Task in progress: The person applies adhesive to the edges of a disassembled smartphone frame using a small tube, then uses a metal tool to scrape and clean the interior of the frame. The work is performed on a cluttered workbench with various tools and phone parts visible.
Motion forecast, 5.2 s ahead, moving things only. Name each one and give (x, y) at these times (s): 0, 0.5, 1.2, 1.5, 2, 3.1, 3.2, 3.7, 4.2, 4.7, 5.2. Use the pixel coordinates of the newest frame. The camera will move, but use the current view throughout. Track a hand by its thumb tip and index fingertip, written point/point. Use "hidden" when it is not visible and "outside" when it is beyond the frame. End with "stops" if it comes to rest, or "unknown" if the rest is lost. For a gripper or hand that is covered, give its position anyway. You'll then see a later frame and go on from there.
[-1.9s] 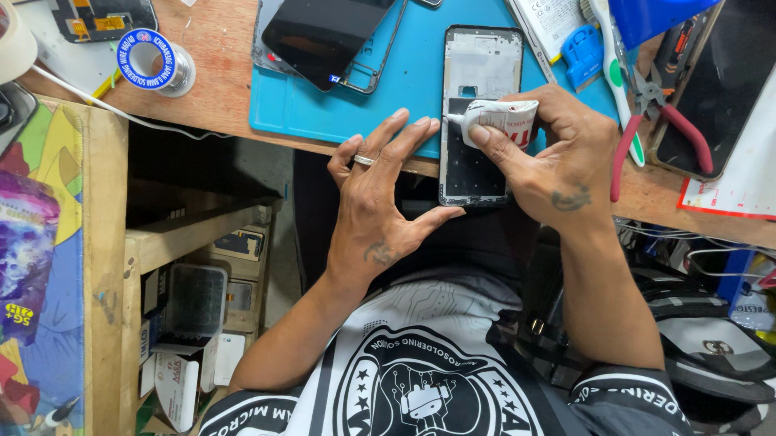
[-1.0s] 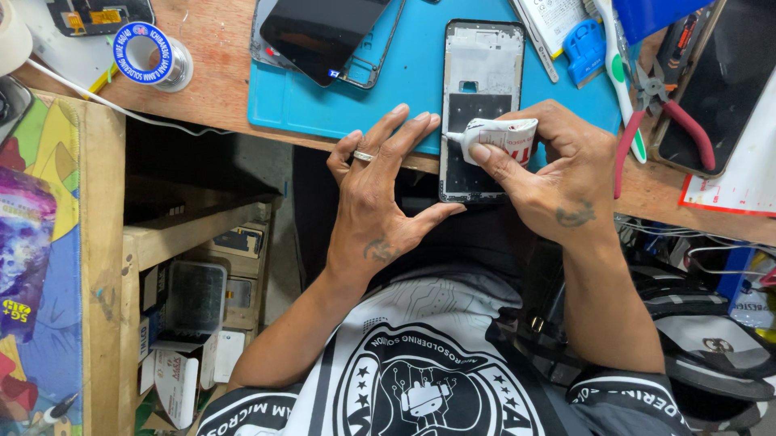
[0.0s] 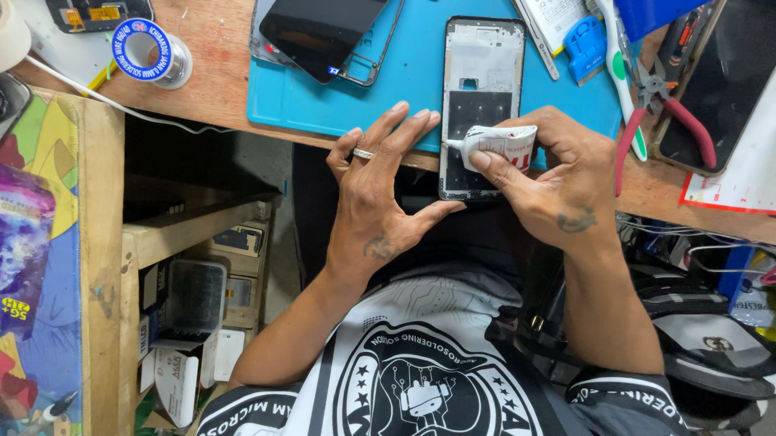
white adhesive tube: (497, 145) (495, 146) (496, 156) (495, 161) (498, 157) (495, 167) (494, 169) (495, 169) (494, 171) (497, 167) (495, 176)
right hand: (477, 153)/(495, 137) (475, 153)/(493, 138) (476, 161)/(492, 147) (477, 167)/(491, 153) (479, 164)/(495, 148) (476, 174)/(489, 160) (474, 178)/(489, 163) (476, 177)/(490, 161) (475, 183)/(492, 163) (476, 176)/(491, 161) (476, 188)/(491, 166)

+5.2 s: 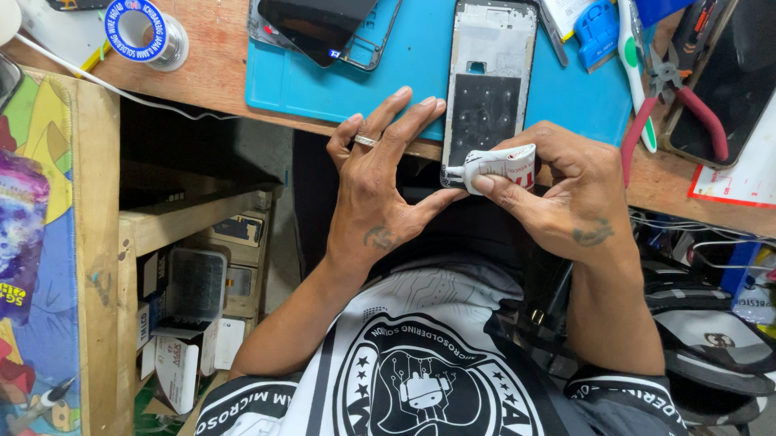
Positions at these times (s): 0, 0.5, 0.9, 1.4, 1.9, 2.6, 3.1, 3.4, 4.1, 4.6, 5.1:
white adhesive tube: (498, 167) (498, 168) (497, 170) (500, 174) (617, 136) (598, 152) (666, 163) (636, 163) (518, 119) stops
silver phone frame with black pad: (489, 93) (489, 93) (489, 93) (489, 93) (489, 93) (464, 100) (502, 144) (519, 120) (507, 130) stops
left hand: (467, 200)/(432, 107) (464, 198)/(430, 107) (464, 199)/(431, 108) (467, 196)/(431, 106) (474, 202)/(417, 151) (477, 180)/(400, 137) (461, 206)/(455, 98) (442, 180)/(464, 74) (451, 197)/(437, 88) (456, 198)/(443, 90) (460, 198)/(444, 89)
right hand: (479, 179)/(495, 158) (481, 181)/(495, 161) (480, 185)/(494, 162) (485, 192)/(496, 166) (621, 152)/(611, 129) (602, 165)/(597, 144) (667, 179)/(661, 150) (629, 176)/(635, 154) (491, 133)/(514, 107) (490, 136)/(512, 107) (486, 129)/(509, 110)

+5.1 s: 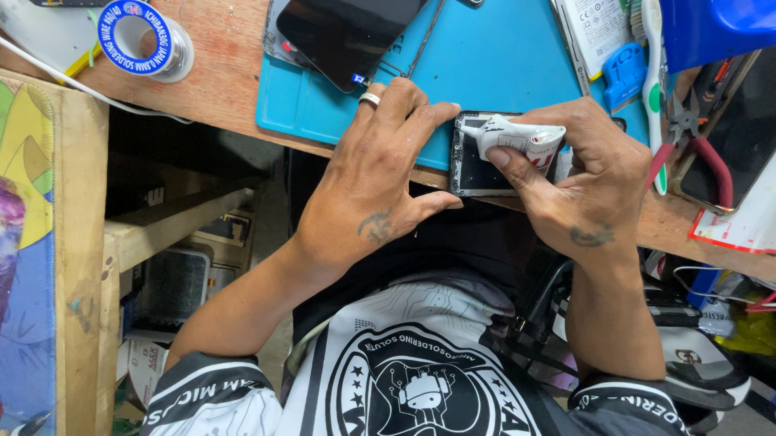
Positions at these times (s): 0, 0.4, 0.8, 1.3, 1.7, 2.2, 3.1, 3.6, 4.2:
white adhesive tube: (519, 139) (520, 141) (519, 134) (517, 132) (515, 134) (512, 136) (514, 137) (515, 138) (658, 184)
silver phone frame with black pad: (519, 160) (520, 160) (520, 159) (522, 160) (530, 158) stops
left hand: (460, 215)/(454, 106) (459, 213)/(455, 106) (458, 212)/(455, 105) (456, 212)/(453, 105) (458, 210)/(452, 105) (458, 208)/(454, 104) (462, 209)/(457, 104) (464, 207)/(460, 102) (456, 148)/(447, 112)
right hand: (491, 148)/(516, 131) (494, 150)/(519, 130) (494, 142)/(515, 120) (493, 143)/(518, 121) (489, 142)/(513, 126) (485, 142)/(511, 121) (489, 140)/(515, 116) (491, 138)/(514, 119) (647, 199)/(659, 172)

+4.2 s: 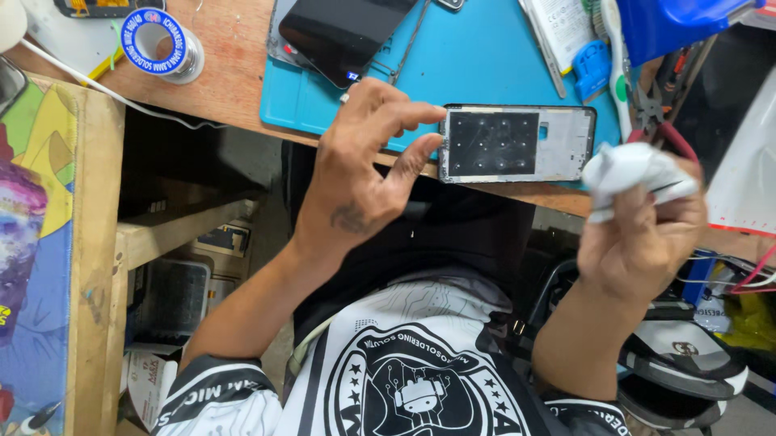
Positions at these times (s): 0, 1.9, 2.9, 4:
white adhesive tube: (637, 176) (572, 220) (517, 225) (523, 243)
right hand: (627, 189)/(637, 165) (568, 227)/(565, 204) (523, 221)/(517, 190) (519, 244)/(524, 217)

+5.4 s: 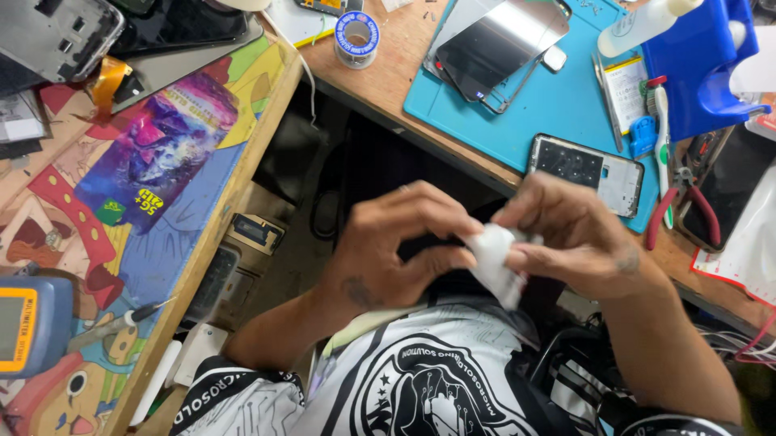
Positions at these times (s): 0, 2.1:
white adhesive tube: (498, 260) outside
left hand: (460, 246)/(463, 235) (286, 428)/(305, 376)
right hand: (517, 260)/(507, 236) (561, 187)/(589, 92)

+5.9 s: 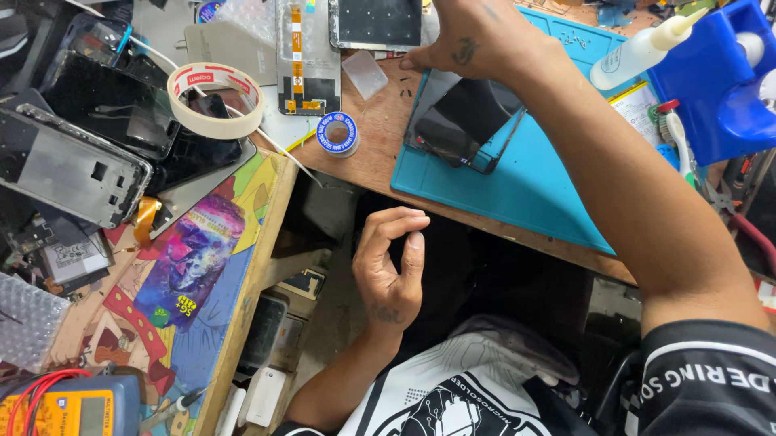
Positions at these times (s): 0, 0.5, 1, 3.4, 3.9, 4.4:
black phone display panel: (468, 114) (468, 114) (491, 85) hidden hidden hidden
left hand: (417, 234)/(423, 221) (430, 192)/(415, 164) (483, 133)/(454, 57) unknown

